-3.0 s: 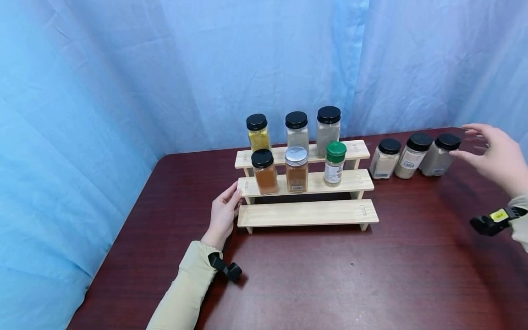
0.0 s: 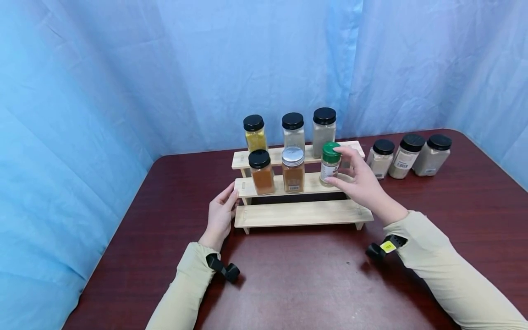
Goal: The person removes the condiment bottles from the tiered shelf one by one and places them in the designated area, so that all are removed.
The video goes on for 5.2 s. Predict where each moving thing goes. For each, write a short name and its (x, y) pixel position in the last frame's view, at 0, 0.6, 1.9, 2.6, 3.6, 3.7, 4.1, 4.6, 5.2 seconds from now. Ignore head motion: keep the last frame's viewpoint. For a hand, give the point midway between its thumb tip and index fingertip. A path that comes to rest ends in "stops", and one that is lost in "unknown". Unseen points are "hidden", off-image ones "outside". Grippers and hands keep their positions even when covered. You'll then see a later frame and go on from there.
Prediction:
small spice bottle with green cap: (330, 165) (330, 165) (373, 164) (395, 176) (389, 182) stops
right hand: (333, 163) (335, 161) (377, 159) (400, 169) (392, 174) (391, 174) (391, 174) (391, 174) (401, 167)

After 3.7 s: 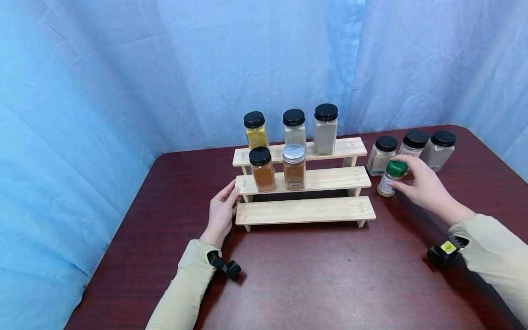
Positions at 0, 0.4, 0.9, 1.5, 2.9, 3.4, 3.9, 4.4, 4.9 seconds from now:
right hand: (394, 171) (393, 171) (393, 171) (403, 164) (361, 167) (329, 166) (311, 163) (302, 162) (294, 165)

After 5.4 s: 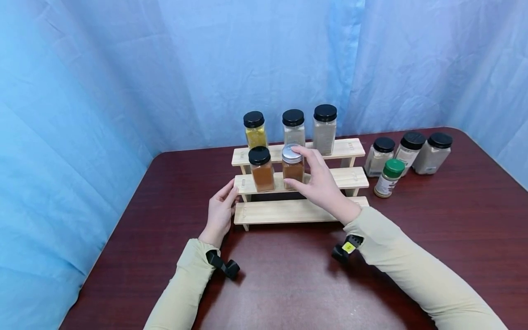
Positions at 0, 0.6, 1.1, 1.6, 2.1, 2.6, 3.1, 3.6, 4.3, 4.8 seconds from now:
brown spice jar with silver lid: (293, 167) (293, 167) (294, 172) (300, 174) (316, 180) (335, 185) (356, 192) (377, 198) (417, 196) (422, 186)
right hand: (292, 165) (292, 164) (293, 170) (299, 172) (318, 179) (337, 184) (356, 188) (376, 194) (419, 195) (423, 181)

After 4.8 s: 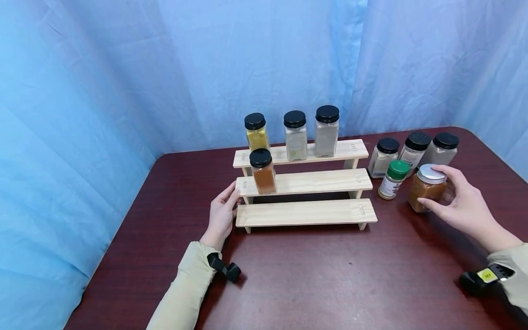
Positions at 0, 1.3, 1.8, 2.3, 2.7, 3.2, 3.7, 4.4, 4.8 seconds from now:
brown spice jar with silver lid: (427, 188) (422, 179) stops
right hand: (428, 183) (427, 173) (426, 172) (425, 173) (430, 173) (446, 171) (418, 172) (341, 179) (318, 177)

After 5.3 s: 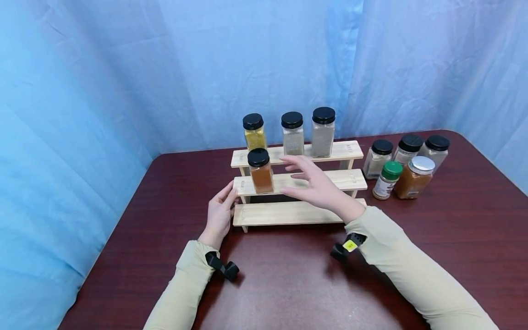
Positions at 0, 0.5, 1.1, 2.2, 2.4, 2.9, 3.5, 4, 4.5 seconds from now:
orange spice jar with black lid: (261, 171) (261, 171) (260, 171) (262, 171) (262, 170) (263, 175) (278, 179) (292, 186) (316, 190)
right hand: (285, 173) (270, 171) (267, 169) (267, 168) (268, 168) (269, 172) (284, 177) (299, 184) (323, 190)

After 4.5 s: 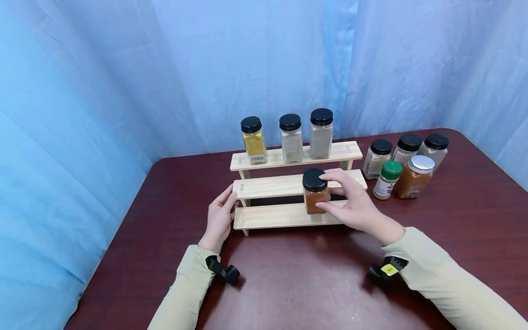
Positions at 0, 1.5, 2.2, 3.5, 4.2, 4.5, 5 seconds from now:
orange spice jar with black lid: (316, 192) (459, 199) (467, 179) (444, 173) stops
right hand: (323, 191) (469, 191) (478, 170) (454, 166) (455, 167) (455, 167) (469, 164)

